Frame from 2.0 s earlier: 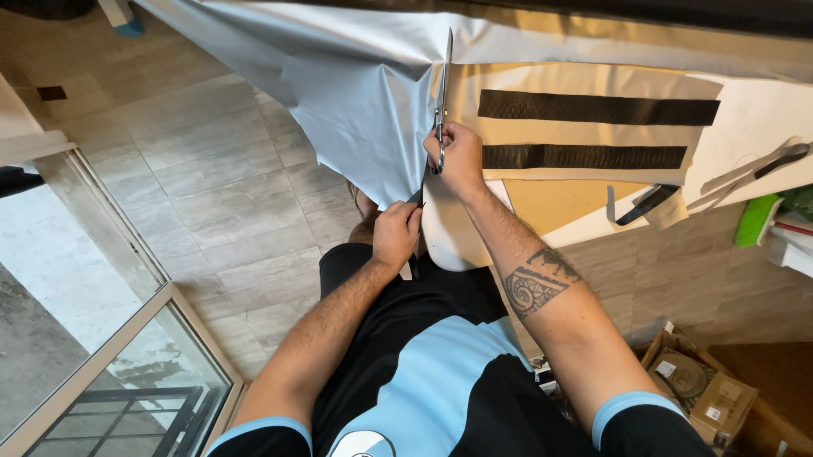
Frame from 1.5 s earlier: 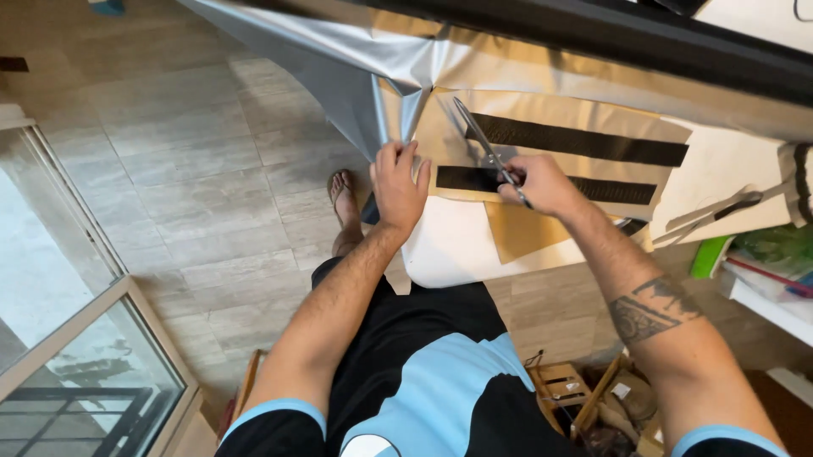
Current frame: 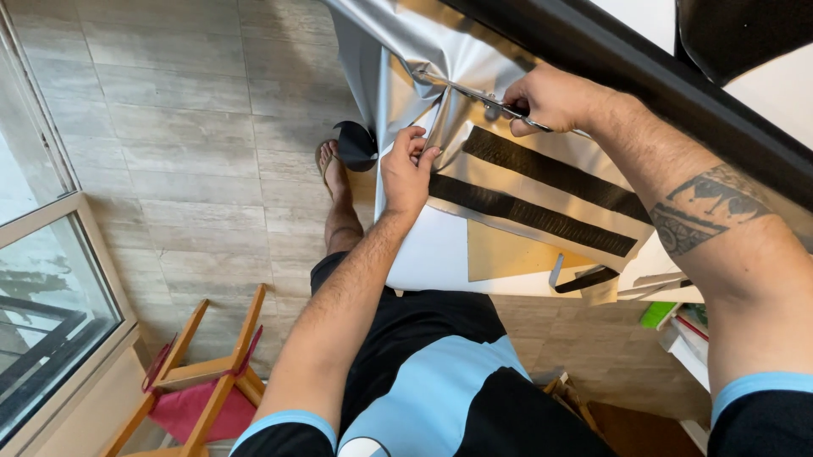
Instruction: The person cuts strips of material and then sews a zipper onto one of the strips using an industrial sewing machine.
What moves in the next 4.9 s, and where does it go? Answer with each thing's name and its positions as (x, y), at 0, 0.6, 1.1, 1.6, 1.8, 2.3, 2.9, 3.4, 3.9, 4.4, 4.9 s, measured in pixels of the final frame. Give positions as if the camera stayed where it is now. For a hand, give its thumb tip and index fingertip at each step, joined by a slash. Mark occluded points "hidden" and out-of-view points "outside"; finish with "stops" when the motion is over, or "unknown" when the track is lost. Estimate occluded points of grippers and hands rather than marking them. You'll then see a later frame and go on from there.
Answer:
large metal scissors: (495, 105) (496, 105) (543, 259) (521, 358) (570, 338) (616, 303) (647, 330) (704, 267) (714, 267) (694, 255) (686, 249)
silver fabric piece with two black strips: (533, 190) (539, 193) (555, 197) (560, 198) (554, 195) (545, 188) (565, 208) (558, 200) (587, 211) stops
left hand: (434, 150)/(425, 135) (436, 148)/(427, 134) (438, 147)/(430, 129) (413, 176)/(404, 136) (410, 189)/(399, 149) (412, 188)/(400, 171) (482, 258)/(495, 237) (638, 276)/(642, 270) (638, 262)/(637, 263) (669, 281)/(656, 278) (661, 264)/(660, 270)
right hand: (516, 130)/(500, 121) (516, 132)/(506, 122) (530, 297)/(539, 275) (497, 370)/(513, 361) (550, 346)/(566, 339) (593, 319)/(609, 307) (621, 353)/(632, 337) (720, 295)/(706, 276) (732, 291)/(716, 281) (712, 277)/(697, 264) (702, 270)/(690, 258)

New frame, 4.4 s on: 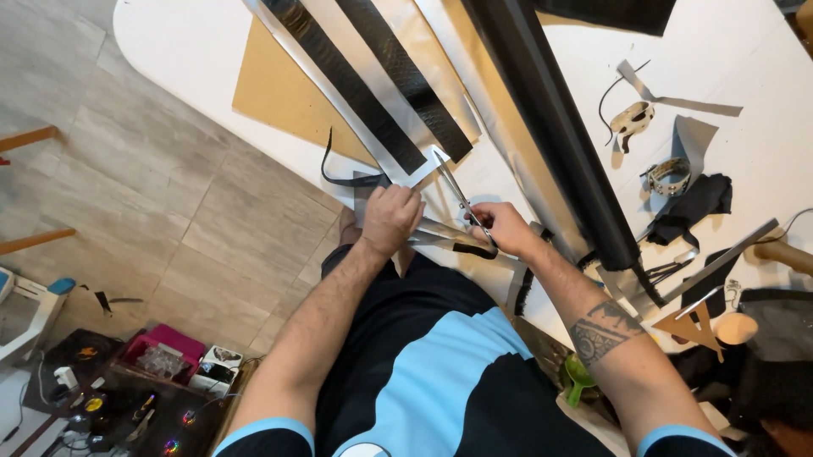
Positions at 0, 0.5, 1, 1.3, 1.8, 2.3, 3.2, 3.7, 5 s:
large metal scissors: (465, 203) (460, 191) (459, 189) (460, 188) (463, 190) (459, 187) (448, 174) (439, 158) (415, 126)
silver fabric piece with two black strips: (368, 74) (371, 76) (371, 84) (372, 84) (374, 86) (375, 85) (375, 87) (376, 88) (355, 63)
left hand: (425, 202)/(416, 195) (424, 177)/(420, 181) (414, 196)/(405, 198) (416, 191)/(404, 191) (407, 187)/(400, 195) (406, 186)/(401, 196) (399, 183)/(395, 196) (396, 181)/(392, 193) (386, 175)/(385, 185)
right hand: (470, 230)/(466, 218) (463, 217)/(461, 207) (463, 216)/(462, 203) (464, 217)/(463, 204) (468, 218)/(468, 208) (466, 216)/(465, 207) (455, 205)/(455, 197) (448, 191)/(449, 183) (424, 163)/(425, 153)

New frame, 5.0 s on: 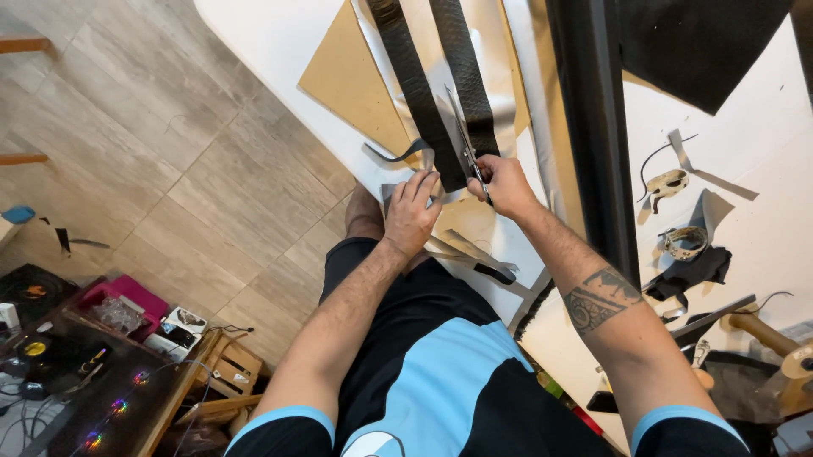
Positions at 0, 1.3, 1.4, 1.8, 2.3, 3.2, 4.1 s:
large metal scissors: (469, 147) (452, 107) (452, 104) (445, 84) (439, 71) (423, 28) outside
silver fabric piece with two black strips: (434, 76) (423, 56) (423, 54) (418, 50) (414, 38) stops
left hand: (440, 194)/(436, 203) (438, 191)/(433, 197) (438, 191)/(432, 196) (435, 186)/(429, 196) (432, 191)/(428, 191) (422, 205)/(427, 191) (418, 198)/(425, 186)
right hand: (470, 185)/(471, 175) (450, 141)/(452, 135) (451, 141)/(454, 136) (442, 117)/(447, 113) (441, 102)/(441, 100) (423, 57)/(426, 54) outside

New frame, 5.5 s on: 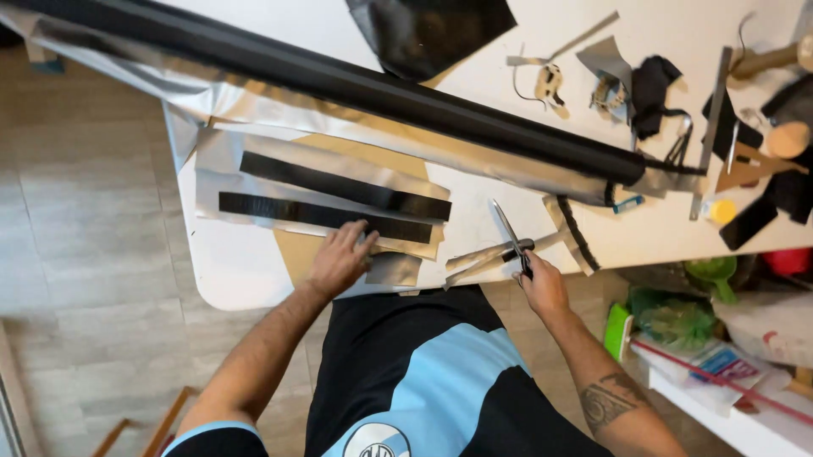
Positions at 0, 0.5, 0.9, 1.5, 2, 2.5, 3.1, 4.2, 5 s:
large metal scissors: (514, 241) (512, 218) (532, 214) stops
curled black and silver fabric scrap: (387, 267) (403, 275) (507, 254) (598, 222) (656, 95) stops
long thin silver and black fabric scraps: (489, 258) (489, 258) (532, 243) (593, 227) (654, 107) (677, 136) stops
left hand: (366, 266)/(378, 233) (404, 288)/(401, 288) (488, 270)/(504, 245) (613, 245)/(614, 231) (507, 281)/(508, 269) (507, 276)/(516, 255) (520, 287)/(543, 271) unknown
right hand: (517, 275)/(526, 250) (526, 242)/(526, 221) (560, 235)/(564, 219) (587, 233)/(577, 207) (657, 108)/(691, 92) (599, 303)/(595, 292) (540, 394)/(539, 389) outside outside/(487, 455)

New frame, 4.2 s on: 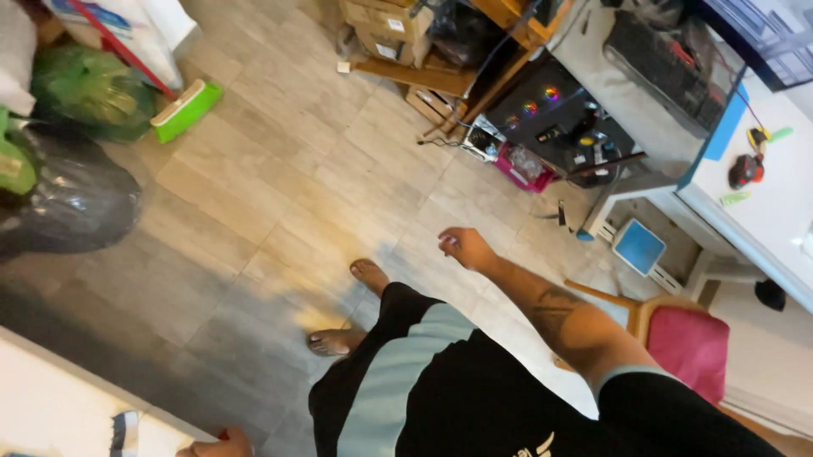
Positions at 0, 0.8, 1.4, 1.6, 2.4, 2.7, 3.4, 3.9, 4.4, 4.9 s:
right hand: (439, 242)/(438, 239) (374, 288)/(375, 277) (267, 231)/(273, 225) (230, 202)/(240, 199) outside outside unknown

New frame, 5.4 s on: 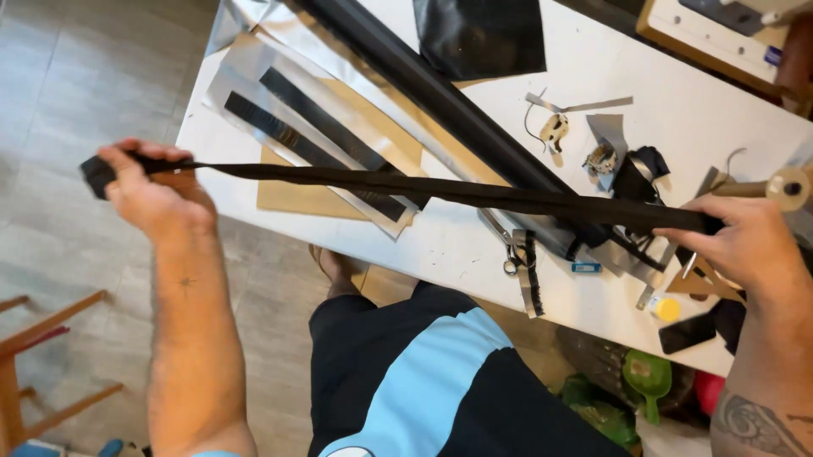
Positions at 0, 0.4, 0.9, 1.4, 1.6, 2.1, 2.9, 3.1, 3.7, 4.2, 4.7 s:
long black zipper: (426, 188) (417, 181) (405, 171) (480, 207) (453, 219) (368, 207) (334, 182) (334, 183) (344, 178) (419, 209) (445, 209)

